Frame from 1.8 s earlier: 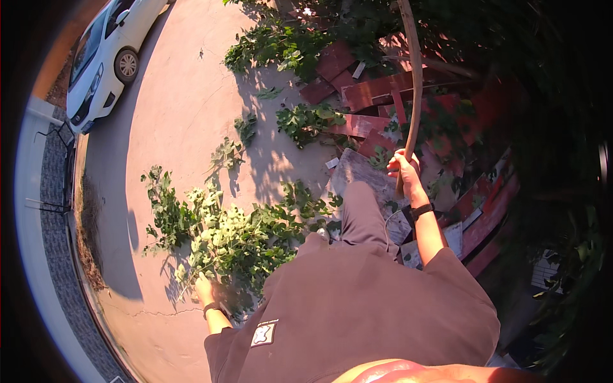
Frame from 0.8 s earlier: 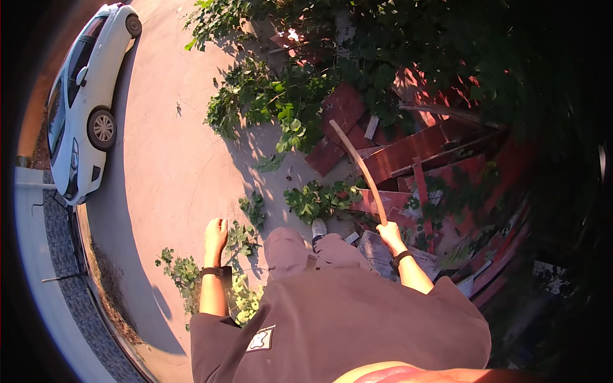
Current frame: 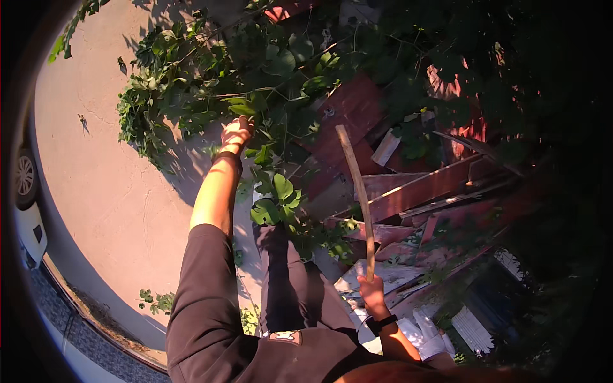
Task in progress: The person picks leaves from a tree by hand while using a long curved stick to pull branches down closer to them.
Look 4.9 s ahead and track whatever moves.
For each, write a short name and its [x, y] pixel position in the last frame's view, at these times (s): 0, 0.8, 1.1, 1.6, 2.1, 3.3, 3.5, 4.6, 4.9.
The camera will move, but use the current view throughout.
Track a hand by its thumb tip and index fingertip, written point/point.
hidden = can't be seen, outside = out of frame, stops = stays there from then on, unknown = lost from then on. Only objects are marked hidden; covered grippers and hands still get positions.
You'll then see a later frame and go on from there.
long wooden-handled sickle: [363, 199] [397, 200] [423, 48] [436, 173] [430, 160] [395, 247] [389, 252] [393, 156] [387, 156]
small leafy sprig: [273, 182] [317, 196] [278, 196] [325, 246] [292, 243] [274, 246] [232, 244] [179, 230] [179, 230]
left hand: [253, 122]/[245, 120] [270, 119]/[262, 127] [242, 111]/[235, 120] [332, 174]/[323, 169] [295, 165]/[282, 164] [298, 168]/[290, 166] [300, 168]/[289, 166] [138, 278]/[137, 277] [158, 224]/[153, 222]
right hand: [357, 278]/[360, 283] [384, 277]/[385, 285] [430, 107]/[423, 134] [429, 234]/[417, 253] [429, 216]/[424, 236] [394, 282]/[389, 300] [382, 286]/[375, 301] [383, 239]/[385, 243] [384, 233]/[387, 240]

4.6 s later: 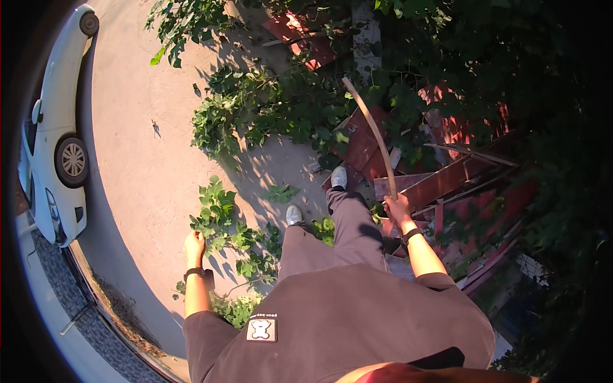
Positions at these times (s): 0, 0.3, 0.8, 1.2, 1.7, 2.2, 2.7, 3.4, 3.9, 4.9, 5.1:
long wooden-handled sickle: [380, 141] [381, 145] [368, 135] [361, 127] [358, 12] [346, 93] [334, 86] [339, 90] [318, 30] [291, 32] [312, 58]
bushy low leafy branch: [244, 107] [244, 107] [244, 107] [244, 102] [255, 96] [240, 63] stops
left hand: [200, 234]/[198, 235] [234, 183]/[230, 183] [293, 95]/[287, 87] [289, 86]/[281, 81] [299, 87]/[290, 88] [295, 108]/[285, 92] [255, 113]/[248, 107] [225, 105]/[221, 102] [236, 92]/[235, 91] [261, 97]/[259, 98] [265, 99]/[263, 100]
right hand: [385, 198]/[387, 202] [387, 198]/[389, 201] [382, 183]/[385, 189] [365, 174]/[369, 174] [359, 46]/[359, 60] [350, 119]/[353, 130] [339, 110]/[341, 121] [346, 129]/[351, 130] [323, 64]/[327, 67] [289, 41]/[294, 44] [326, 85]/[330, 88]

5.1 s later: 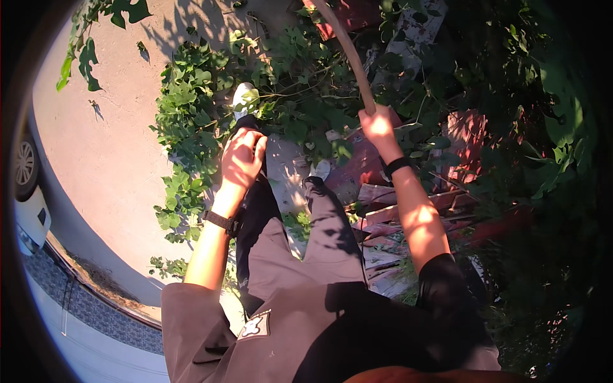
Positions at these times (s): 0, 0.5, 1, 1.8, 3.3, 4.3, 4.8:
long wooden-handled sickle: [351, 53] [351, 75] [368, 148] [378, 8] [354, 118] outside outside
left hand: [262, 141]/[258, 139] [251, 144]/[247, 143] [258, 149]/[251, 138] [255, 151]/[249, 144] [261, 162]/[251, 156] [115, 134]/[108, 130] unknown
right hand: [361, 115]/[365, 118] [336, 142]/[346, 148] [365, 177]/[364, 175] [361, 37]/[372, 47] [369, 216]/[372, 221] [407, 166]/[413, 175] [406, 124]/[413, 139]

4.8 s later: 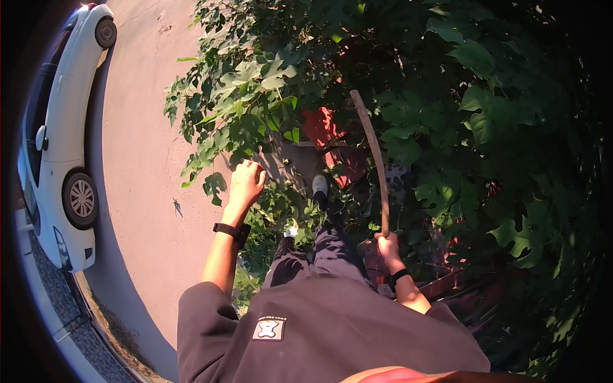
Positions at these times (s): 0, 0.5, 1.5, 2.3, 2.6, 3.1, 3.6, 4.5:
long wooden-handled sickle: [377, 158] [357, 122] [331, 34] [310, 104] [307, 106] [294, 112] [284, 93] [236, 67]
long leafy tree branch: [239, 105] [236, 99] [232, 103] [226, 103] stops
left hand: [263, 173]/[258, 169] [270, 93]/[268, 83] [235, 113]/[233, 110] [239, 113]/[233, 109] [208, 108]/[205, 109] [210, 124]/[208, 124] [222, 133]/[219, 135] [226, 141]/[221, 143]
right hand: [373, 235]/[377, 241] [370, 191]/[378, 197] [330, 54]/[323, 73] [321, 131]/[325, 147] [319, 129]/[324, 146] [312, 136]/[323, 149] [305, 116]/[316, 126] [275, 92]/[288, 98]

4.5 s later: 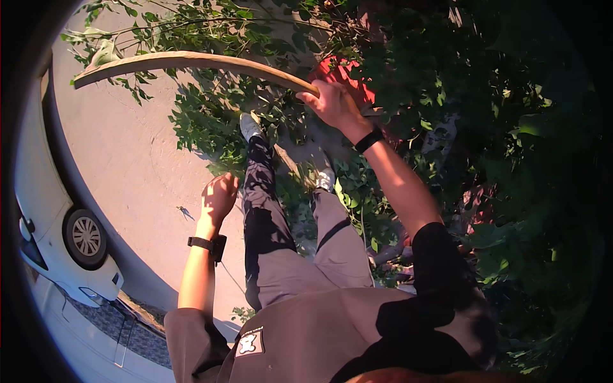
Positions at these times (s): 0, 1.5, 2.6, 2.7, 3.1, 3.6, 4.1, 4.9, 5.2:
long wooden-handled sickle: [206, 60] [282, 125] [340, 124] [337, 124] [331, 128] [277, 78] [368, 97] [311, 67] [293, 74]
long leafy tree branch: [163, 34] [163, 34] [163, 34] [163, 34] [163, 34] [163, 34] [163, 34] [162, 31] [161, 60]
left hand: [235, 181]/[229, 183] [279, 170]/[268, 171] outside outside unknown
right hand: [297, 97]/[316, 95] [337, 187]/[349, 190] [369, 193]/[375, 197] [370, 192]/[376, 195] [377, 187]/[380, 188] [354, 129]/[357, 130] [368, 185]/[376, 191] [327, 182]/[333, 188] [330, 153]/[337, 162]

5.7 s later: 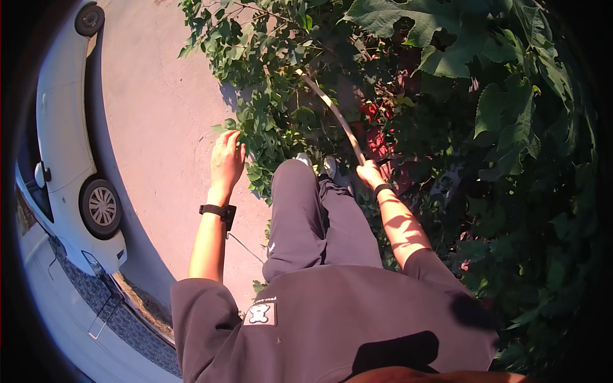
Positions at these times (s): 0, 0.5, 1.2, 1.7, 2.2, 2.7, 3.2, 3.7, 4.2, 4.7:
long wooden-handled sickle: [337, 113] [341, 124] [245, 97] [422, 216] [355, 109] [302, 45] [268, 93] [412, 137] [179, 135] [400, 158]
left hand: [241, 145]/[238, 132] [218, 145]/[214, 137] [236, 145]/[236, 144] [285, 171]/[280, 169] [265, 146]/[261, 145] [263, 155]/[261, 154] [301, 175]/[298, 174] [317, 181]/[313, 179] [311, 193]/[310, 191] [310, 209]/[309, 203]
right hand: [356, 169]/[361, 171] [365, 171]/[368, 171] [316, 122]/[320, 120] [435, 261]/[439, 262] [378, 177]/[386, 176] [346, 106]/[348, 109] [330, 132]/[335, 130] [422, 185]/[424, 184] [251, 128]/[255, 125] [404, 208]/[408, 209]

